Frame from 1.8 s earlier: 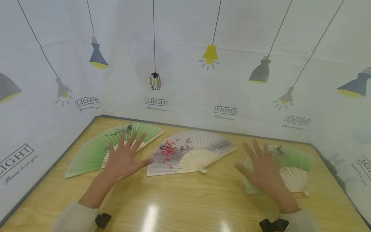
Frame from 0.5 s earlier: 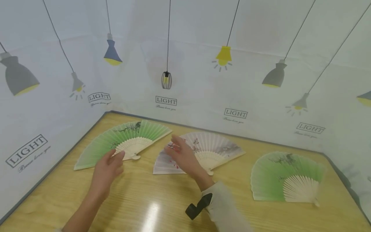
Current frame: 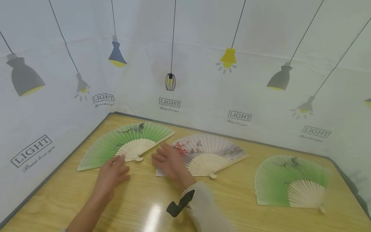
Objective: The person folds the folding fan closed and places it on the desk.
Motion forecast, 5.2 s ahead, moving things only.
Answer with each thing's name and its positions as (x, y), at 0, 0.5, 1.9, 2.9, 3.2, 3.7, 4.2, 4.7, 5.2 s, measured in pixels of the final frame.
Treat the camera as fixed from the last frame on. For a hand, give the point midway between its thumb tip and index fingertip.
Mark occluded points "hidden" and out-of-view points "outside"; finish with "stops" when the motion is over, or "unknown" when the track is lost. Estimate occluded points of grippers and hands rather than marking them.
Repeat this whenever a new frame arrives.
green folding fan: (129, 142) (129, 142) (156, 130) (204, 129) (205, 131) (208, 135) stops
left hand: (125, 154) (124, 157) (144, 146) (185, 145) (187, 145) (189, 149) (191, 150) stops
right hand: (164, 143) (158, 141) (181, 142) (225, 151) stops

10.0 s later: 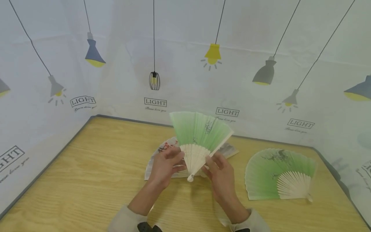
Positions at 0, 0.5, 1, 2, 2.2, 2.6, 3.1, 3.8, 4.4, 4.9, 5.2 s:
left hand: (185, 151) (185, 151) (186, 152) (187, 153) (187, 153) (187, 153) (188, 153) (190, 154) stops
right hand: (206, 151) (205, 151) (204, 151) (203, 152) (202, 152) (201, 153) stops

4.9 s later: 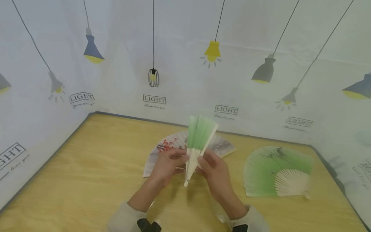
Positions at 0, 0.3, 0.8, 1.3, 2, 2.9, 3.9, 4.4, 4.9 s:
green folding fan: (197, 147) (196, 147) (197, 146) (197, 149) (197, 149) (200, 152) (198, 155) (195, 155) (170, 149)
left hand: (190, 153) (189, 153) (190, 151) (191, 152) (191, 152) (193, 154) (195, 155) (192, 155) (168, 149)
right hand: (198, 151) (197, 151) (198, 151) (195, 152) (197, 152) (199, 151) (199, 147) (198, 148) (176, 147)

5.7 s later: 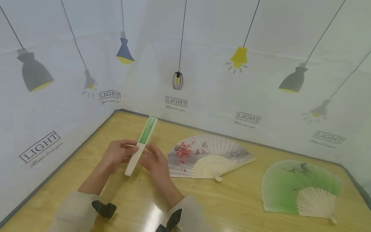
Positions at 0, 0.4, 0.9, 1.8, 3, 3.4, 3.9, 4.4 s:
green folding fan: (141, 145) (135, 146) stops
left hand: (142, 144) (136, 145) (133, 146) (132, 144) (174, 153) (192, 164) (202, 173) (203, 172)
right hand: (149, 148) (144, 147) (140, 146) (141, 143) (212, 155) (237, 165) (234, 165) (233, 160)

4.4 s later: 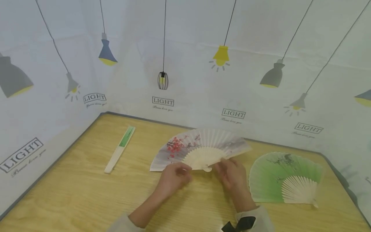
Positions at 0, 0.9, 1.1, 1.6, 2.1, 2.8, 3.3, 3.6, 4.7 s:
white folding fan with red blossoms: (201, 149) (208, 135) (208, 135) (207, 135) (206, 136) (205, 138) (206, 139) (205, 139) (205, 142)
left hand: (191, 169) (180, 142) (182, 142) (183, 141) (183, 140) (183, 139) (184, 140) (184, 140) (186, 142)
right hand: (220, 156) (225, 150) (227, 150) (225, 150) (224, 151) (222, 150) (221, 150) stops

